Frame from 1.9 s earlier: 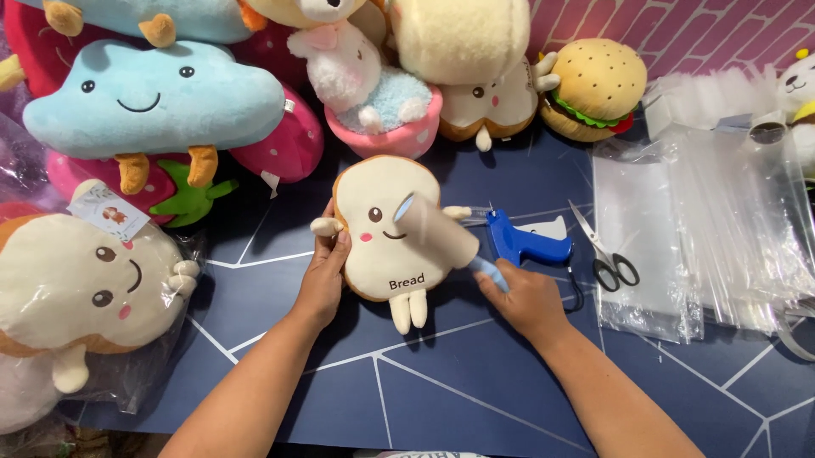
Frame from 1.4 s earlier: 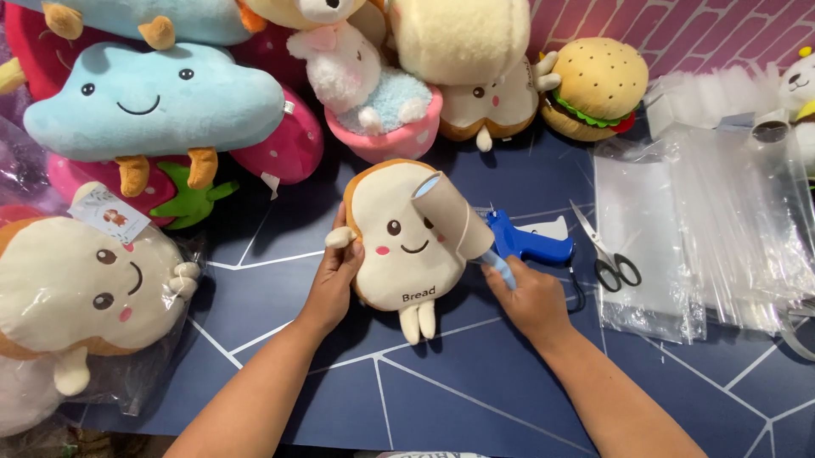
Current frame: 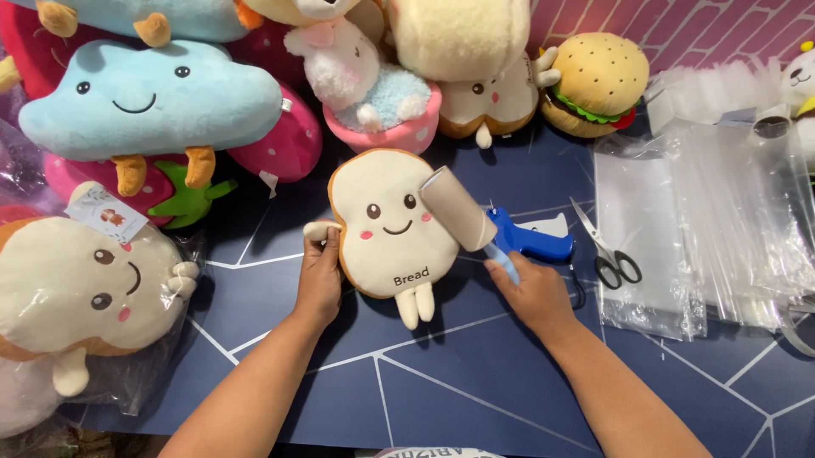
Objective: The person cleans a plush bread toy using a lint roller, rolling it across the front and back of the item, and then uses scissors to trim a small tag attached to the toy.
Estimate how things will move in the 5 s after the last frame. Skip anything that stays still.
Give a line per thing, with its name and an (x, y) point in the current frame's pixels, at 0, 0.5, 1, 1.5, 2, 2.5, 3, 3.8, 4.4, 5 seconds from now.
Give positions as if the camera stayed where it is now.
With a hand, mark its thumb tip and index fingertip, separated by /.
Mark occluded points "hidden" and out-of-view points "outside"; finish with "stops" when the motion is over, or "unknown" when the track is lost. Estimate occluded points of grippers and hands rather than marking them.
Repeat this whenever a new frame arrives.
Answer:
small bread slice plush toy: (392, 224) (409, 230) (423, 242) (402, 236) (388, 233) (385, 234) (373, 226) (400, 240) (413, 245) (391, 239)
lint roller with light blue handle: (470, 223) (468, 224) (479, 221) (438, 253) (405, 297) (411, 292) (418, 278) (407, 306) (469, 227) (531, 187)
left hand: (330, 229)/(336, 231) (349, 240)/(357, 240) (361, 253)/(371, 254) (338, 241)/(354, 243) (312, 238)/(324, 220) (309, 234)/(322, 217) (306, 228)/(319, 212) (333, 243)/(347, 224) (352, 247)/(372, 242) (320, 233)/(329, 219)
right hand: (486, 268)/(508, 278) (487, 270)/(505, 281) (494, 271)/(510, 285) (470, 292)/(488, 296) (445, 312)/(476, 316) (450, 313)/(479, 314) (455, 302)/(483, 304) (448, 319)/(480, 315) (488, 278)/(506, 287) (539, 238)/(544, 242)

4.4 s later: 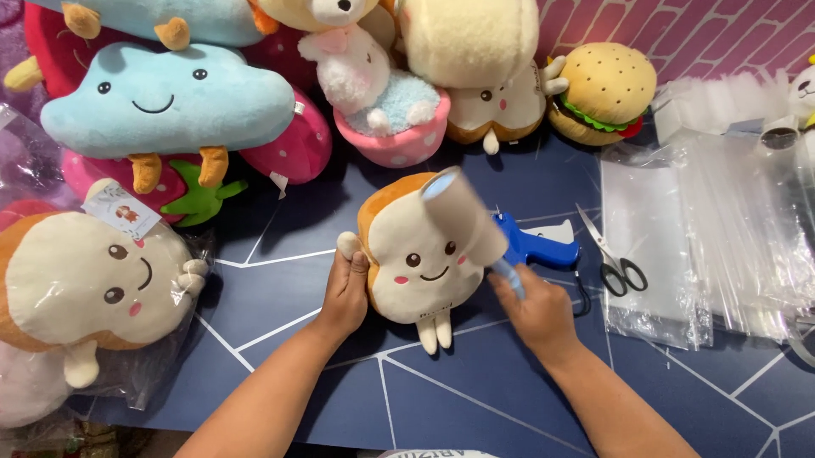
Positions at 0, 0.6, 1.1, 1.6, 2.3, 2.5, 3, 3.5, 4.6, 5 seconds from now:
small bread slice plush toy: (420, 248) (397, 241) (397, 243) (412, 261) (417, 260) (415, 262) (416, 260) (417, 257) stops
lint roller with light blue handle: (475, 232) (538, 193) (430, 320) (530, 202) (500, 220) (520, 212) (507, 213) (444, 318) (440, 342) (473, 260)
left hand: (360, 249)/(379, 244) (328, 234)/(337, 220) (353, 234)/(348, 217) (370, 243)/(369, 232) stops
right hand: (494, 282)/(511, 292) (545, 243)/(550, 248) (472, 325)/(479, 309) (550, 246)/(564, 249) (524, 264)/(544, 262) (548, 255)/(555, 259) (534, 258)/(551, 261) (481, 320)/(500, 299) (474, 333)/(502, 314) (499, 282)/(515, 286)

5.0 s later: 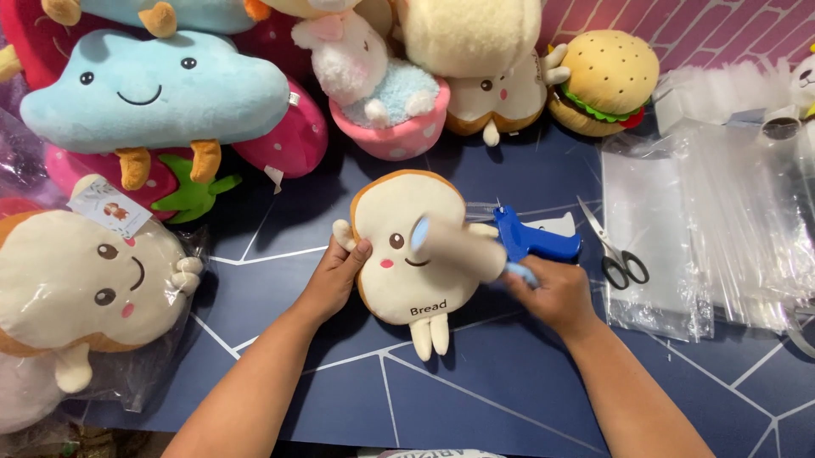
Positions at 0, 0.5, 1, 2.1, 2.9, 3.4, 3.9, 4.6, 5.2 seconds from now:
small bread slice plush toy: (414, 248) (423, 256) (406, 246) (421, 286) (431, 308) (396, 218) (408, 223) (412, 224) (398, 207)
lint roller with light blue handle: (474, 254) (450, 305) (484, 222) (467, 248) (465, 237) (564, 194) (454, 244) (439, 256) (420, 274)
left hand: (368, 237)/(370, 232) (376, 245)/(380, 239) (346, 230)/(352, 232) (403, 365)/(406, 259) (395, 334)/(380, 213) (362, 240)/(331, 222) (385, 254)/(348, 217) (388, 255)/(355, 223) (363, 240)/(350, 228)
right hand: (500, 277)/(516, 281) (482, 305)/(508, 296) (506, 263)/(513, 271) (482, 297)/(463, 273) (495, 281)/(470, 296) (550, 241)/(530, 242) (477, 289)/(481, 271) (467, 299)/(471, 277) (454, 305)/(460, 287)

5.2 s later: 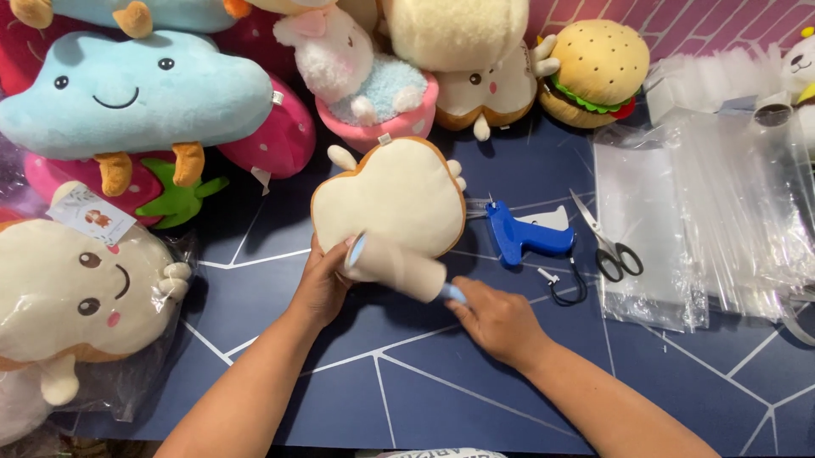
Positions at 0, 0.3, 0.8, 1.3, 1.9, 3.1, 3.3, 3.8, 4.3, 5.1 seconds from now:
small bread slice plush toy: (388, 206) (388, 214) (365, 232) (390, 297) (363, 314) (380, 323) (379, 324) (379, 322) stops
lint roller with light blue handle: (411, 274) (441, 246) (502, 202) (453, 246) (457, 257) stops
left hand: (353, 240)/(341, 228) (360, 247)/(333, 215) (318, 271)/(295, 208) (340, 272)/(346, 223) (317, 273)/(341, 214) (344, 274)/(365, 240) (343, 273)/(364, 240) (342, 272)/(362, 239) (342, 271)/(361, 239) (338, 266)/(348, 216)
right hand: (447, 304)/(453, 285) (466, 291)/(473, 269) (523, 249)/(528, 234) (482, 275)/(484, 256) (508, 256)/(506, 244) (712, 111)/(731, 125) (718, 114)/(735, 105) (726, 109)/(744, 118) (740, 110)/(749, 122) (789, 90)/(795, 69)

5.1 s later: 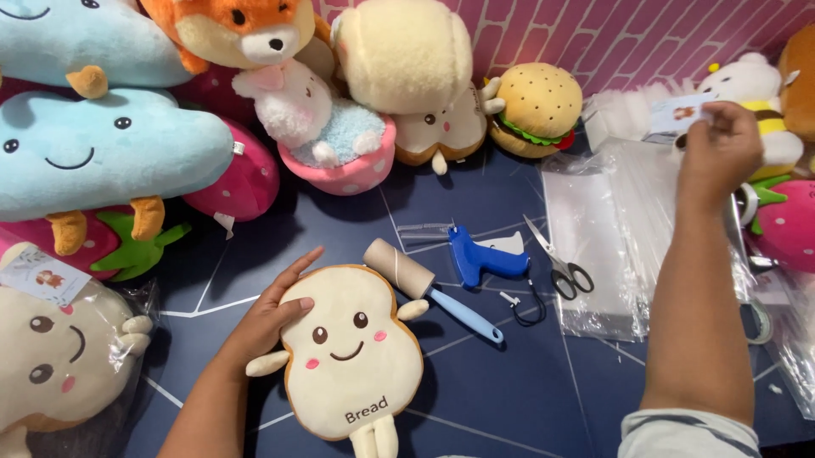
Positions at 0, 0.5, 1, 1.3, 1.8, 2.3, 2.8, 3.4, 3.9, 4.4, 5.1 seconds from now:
small bread slice plush toy: (352, 350) (339, 376) (327, 387) (328, 376) (329, 370) (331, 368) (329, 368) (327, 367) (326, 367) (325, 365) (329, 394)
small illustrated paper tag: (679, 113) (452, 293) (630, 156) (671, 131) hidden hidden hidden hidden hidden hidden (490, 232)
left hand: (311, 302)/(319, 251) (330, 324)/(309, 291) (318, 329)/(326, 319) (318, 334)/(319, 321) (317, 336)/(323, 326) (320, 334)/(323, 325) (319, 335)/(321, 326) (317, 333)/(322, 323) (316, 332)/(321, 322) (317, 331)/(320, 322) (322, 340)/(349, 312)
right hand: (705, 124)/(707, 106) (466, 290)/(469, 254) (635, 152)/(632, 140) (708, 122)/(685, 113) (675, 145)/(653, 135) (673, 136)/(645, 142) (679, 144)/(644, 136) (683, 149)/(681, 143) (693, 146)/(675, 133) (695, 140)/(677, 123) (486, 231)/(494, 200)

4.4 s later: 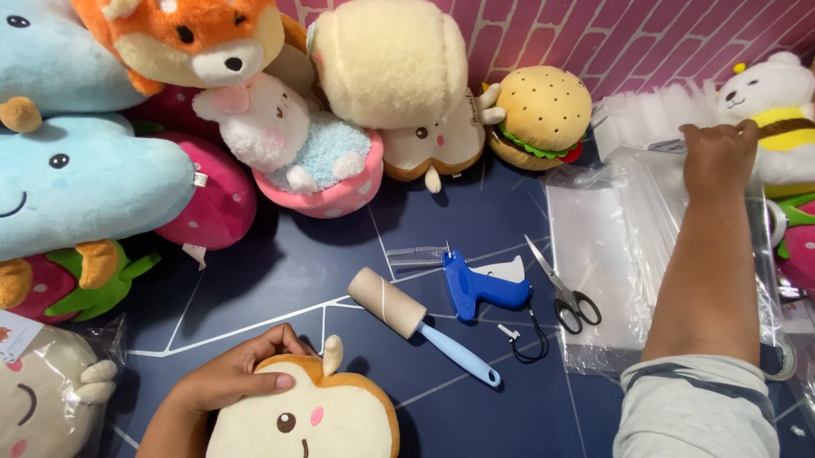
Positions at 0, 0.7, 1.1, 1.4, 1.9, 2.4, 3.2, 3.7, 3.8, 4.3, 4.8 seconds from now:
small bread slice plush toy: (302, 417) (302, 456) outside outside outside outside outside outside stops
small illustrated paper tag: hidden (478, 275) (377, 391) (374, 389) (367, 386) (361, 381) (357, 364) (355, 353) stops
blue tagging gun: (483, 286) (483, 286) (483, 286) (483, 286) (483, 286) (465, 287) (474, 281) (437, 352) (418, 378) (397, 376) (392, 383)
left hand: (292, 381)/(297, 366) (293, 399)/(326, 359) (311, 414)/(341, 377) (337, 404)/(347, 402) (342, 407)/(346, 398) (336, 399)/(345, 386) (327, 381)/(332, 361) (328, 372)/(329, 354) (323, 368)/(325, 351) (328, 373)/(326, 343) (330, 372)/(324, 343)
right hand: (706, 147)/(687, 129) (474, 275)/(483, 238) (371, 386)/(375, 355) (366, 386)/(371, 358) (362, 382)/(366, 360) (464, 294)/(457, 262) (483, 308)/(484, 264) (429, 395)/(410, 359) (409, 406)/(394, 370) (402, 398)/(379, 369) (397, 405)/(378, 371)

